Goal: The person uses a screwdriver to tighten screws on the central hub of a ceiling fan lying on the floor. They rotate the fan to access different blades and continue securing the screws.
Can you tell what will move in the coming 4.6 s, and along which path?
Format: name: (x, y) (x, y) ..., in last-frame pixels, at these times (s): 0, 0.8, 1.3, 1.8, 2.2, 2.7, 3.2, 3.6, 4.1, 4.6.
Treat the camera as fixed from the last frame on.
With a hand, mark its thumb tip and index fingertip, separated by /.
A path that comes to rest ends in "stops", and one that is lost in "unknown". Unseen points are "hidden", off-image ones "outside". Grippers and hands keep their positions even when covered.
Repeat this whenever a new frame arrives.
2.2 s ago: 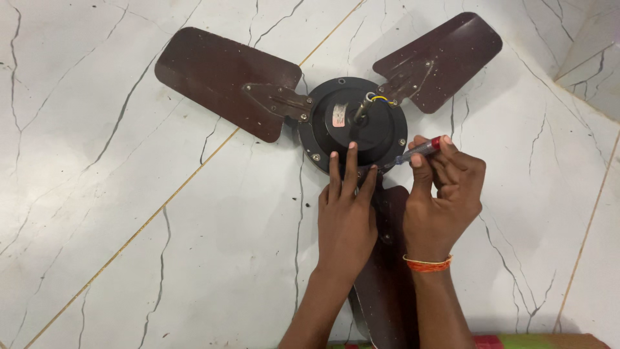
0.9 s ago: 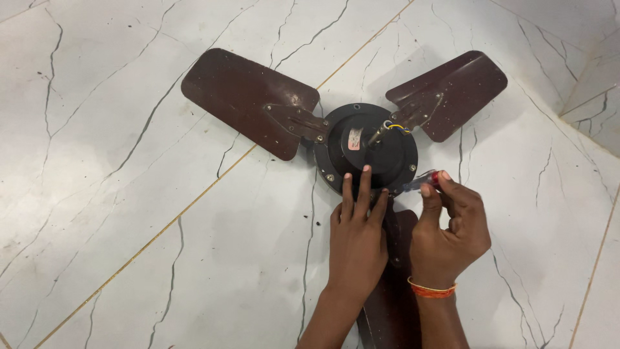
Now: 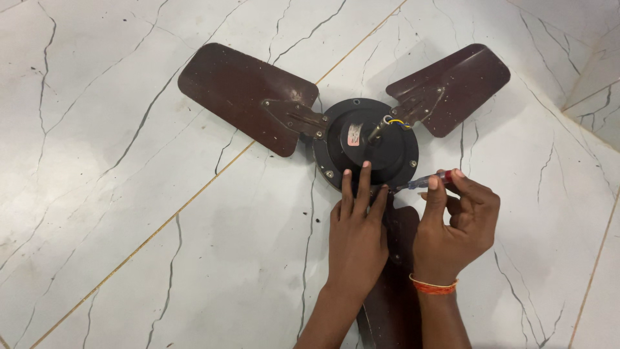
right hand: (435, 179)/(456, 176) (440, 176)/(453, 161) (430, 178)/(453, 175) (432, 178)/(447, 173) (429, 178)/(442, 170) (428, 179)/(453, 171) (428, 180)/(448, 169) (432, 180)/(448, 159) (435, 178)/(452, 165) (432, 179)/(455, 170)

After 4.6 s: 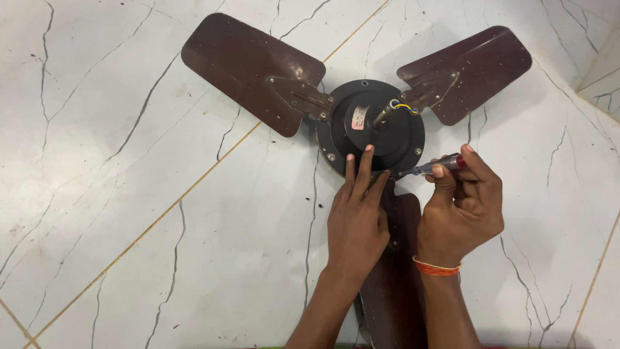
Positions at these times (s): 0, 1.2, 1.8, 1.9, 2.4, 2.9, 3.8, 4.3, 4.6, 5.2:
clear screwdriver with red cap: (433, 167) (436, 160) (435, 158) (435, 161) (436, 169) (436, 164) (441, 161) stops
left hand: (372, 211)/(382, 172) (377, 209)/(386, 167) (389, 199)/(391, 167) (392, 201)/(393, 170) (394, 203)/(392, 170) (395, 203)/(394, 172) (387, 213)/(385, 165) (395, 206)/(385, 166) (399, 208)/(387, 166) (399, 212)/(389, 168)
right hand: (437, 162)/(462, 152) (438, 161)/(465, 146) (431, 161)/(462, 135) (430, 159)/(459, 138) (419, 160)/(455, 152) (424, 159)/(463, 140) (442, 158)/(470, 135) (439, 159)/(473, 135) (439, 158)/(475, 130) (440, 159)/(486, 131)

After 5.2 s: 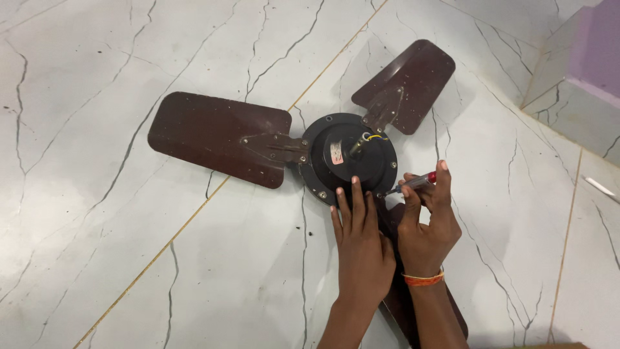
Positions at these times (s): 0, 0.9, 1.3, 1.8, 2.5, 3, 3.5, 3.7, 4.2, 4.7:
left hand: (378, 235)/(365, 194) (382, 228)/(366, 195) (382, 228)/(366, 194) (382, 228)/(367, 194) (382, 224)/(367, 189) stops
right hand: (409, 184)/(444, 159) (412, 184)/(438, 154) (400, 184)/(415, 162) (403, 183)/(421, 161) (404, 180)/(420, 159) (405, 179)/(428, 161) (408, 177)/(424, 155) (404, 178)/(425, 155) (404, 177)/(434, 156) (411, 177)/(441, 160)

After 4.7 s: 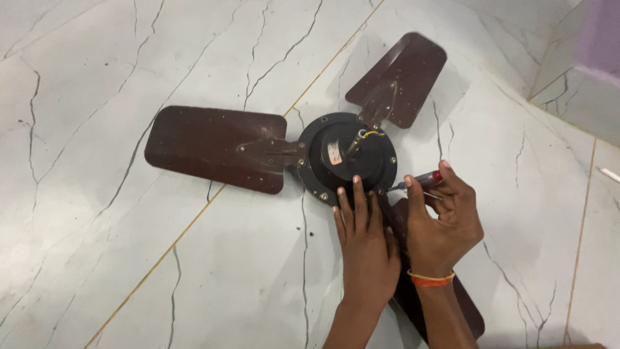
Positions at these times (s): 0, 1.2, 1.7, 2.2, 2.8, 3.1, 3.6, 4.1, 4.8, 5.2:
clear screwdriver with red cap: (418, 182) (412, 181) (415, 180) (418, 179) (413, 176) (409, 177) (410, 180) (417, 183) (470, 180) (493, 243)
left hand: (387, 228)/(369, 196) (385, 231)/(369, 196) (385, 231)/(369, 194) (387, 230)/(370, 194) (389, 227)/(371, 193) (388, 227)/(371, 192) (391, 232)/(373, 193) (388, 233)/(376, 194) (392, 226)/(379, 194) (392, 233)/(391, 196)
right hand: (410, 181)/(440, 164) (412, 181)/(431, 162) (412, 178)/(434, 165) (417, 177)/(440, 155) (413, 179)/(433, 152) (408, 179)/(430, 157) (404, 181)/(428, 165) (412, 177)/(437, 179) (473, 169)/(510, 159) (509, 237)/(523, 218)

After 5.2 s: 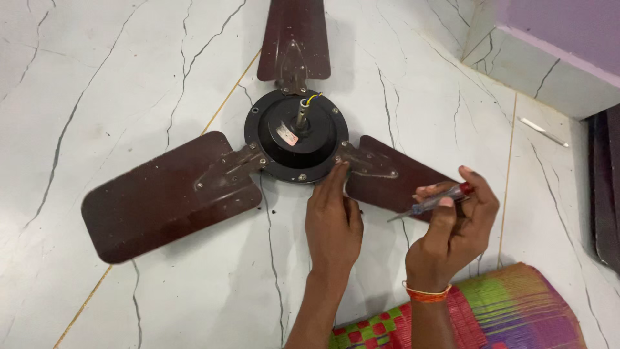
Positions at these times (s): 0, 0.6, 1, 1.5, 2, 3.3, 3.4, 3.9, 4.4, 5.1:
three-blade brown ceiling fan with black hub: (296, 136) (289, 137) (289, 137) (291, 143) (285, 145) (291, 144) (287, 147) (273, 145) (271, 151) (276, 148)
clear screwdriver with red cap: (435, 201) (372, 219) (380, 222) (390, 225) (404, 230) (442, 251) (447, 251) (407, 246) (320, 208) (318, 205)
small silver screw: hidden hidden hidden (365, 203) (373, 201) (415, 205) (422, 204) (381, 207) (296, 191) (294, 189)
left hand: (347, 202)/(344, 165) (354, 207)/(363, 174) (371, 222)/(384, 187) (294, 201)/(265, 168) (309, 213)/(288, 180) (292, 214)/(265, 163) (294, 214)/(263, 166) (291, 213)/(264, 163) (293, 209)/(266, 168) (296, 204)/(268, 165)
right hand: (449, 194)/(461, 174) (368, 220)/(360, 202) (366, 230)/(370, 220) (365, 210)/(369, 202) (375, 206)/(381, 198) (415, 210)/(422, 209) (424, 210)/(426, 205) (386, 206)/(387, 204) (300, 193)/(297, 182) (302, 194)/(298, 184)

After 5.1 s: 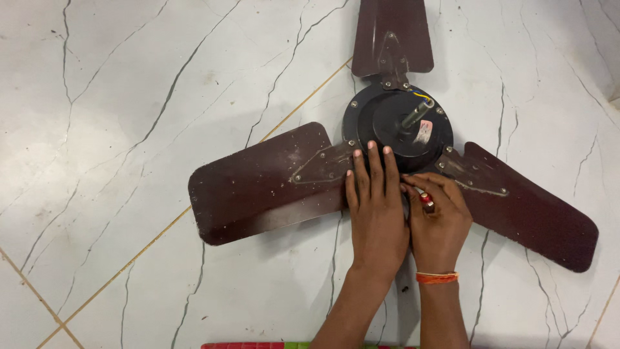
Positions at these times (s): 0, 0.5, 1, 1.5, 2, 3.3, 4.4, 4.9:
clear screwdriver with red cap: (426, 202) (488, 195) (484, 181) (471, 178) (462, 178) (452, 175) (463, 182) (466, 182)
small silver screw: (402, 179) (405, 179) (407, 178) (408, 177) (410, 178) (418, 178) stops
left hand: (400, 195)/(384, 149) (388, 202)/(385, 149) (390, 201)/(402, 183) (390, 204)/(399, 173) (392, 204)/(398, 177) (392, 198)/(400, 172) (400, 209)/(403, 178) (399, 208)/(404, 179)
right hand: (409, 186)/(409, 175) (480, 185)/(481, 177) (498, 180)/(502, 159) (488, 179)/(513, 167) (477, 179)/(499, 170) (453, 179)/(486, 158) (484, 188)/(506, 168) (479, 181)/(502, 169)

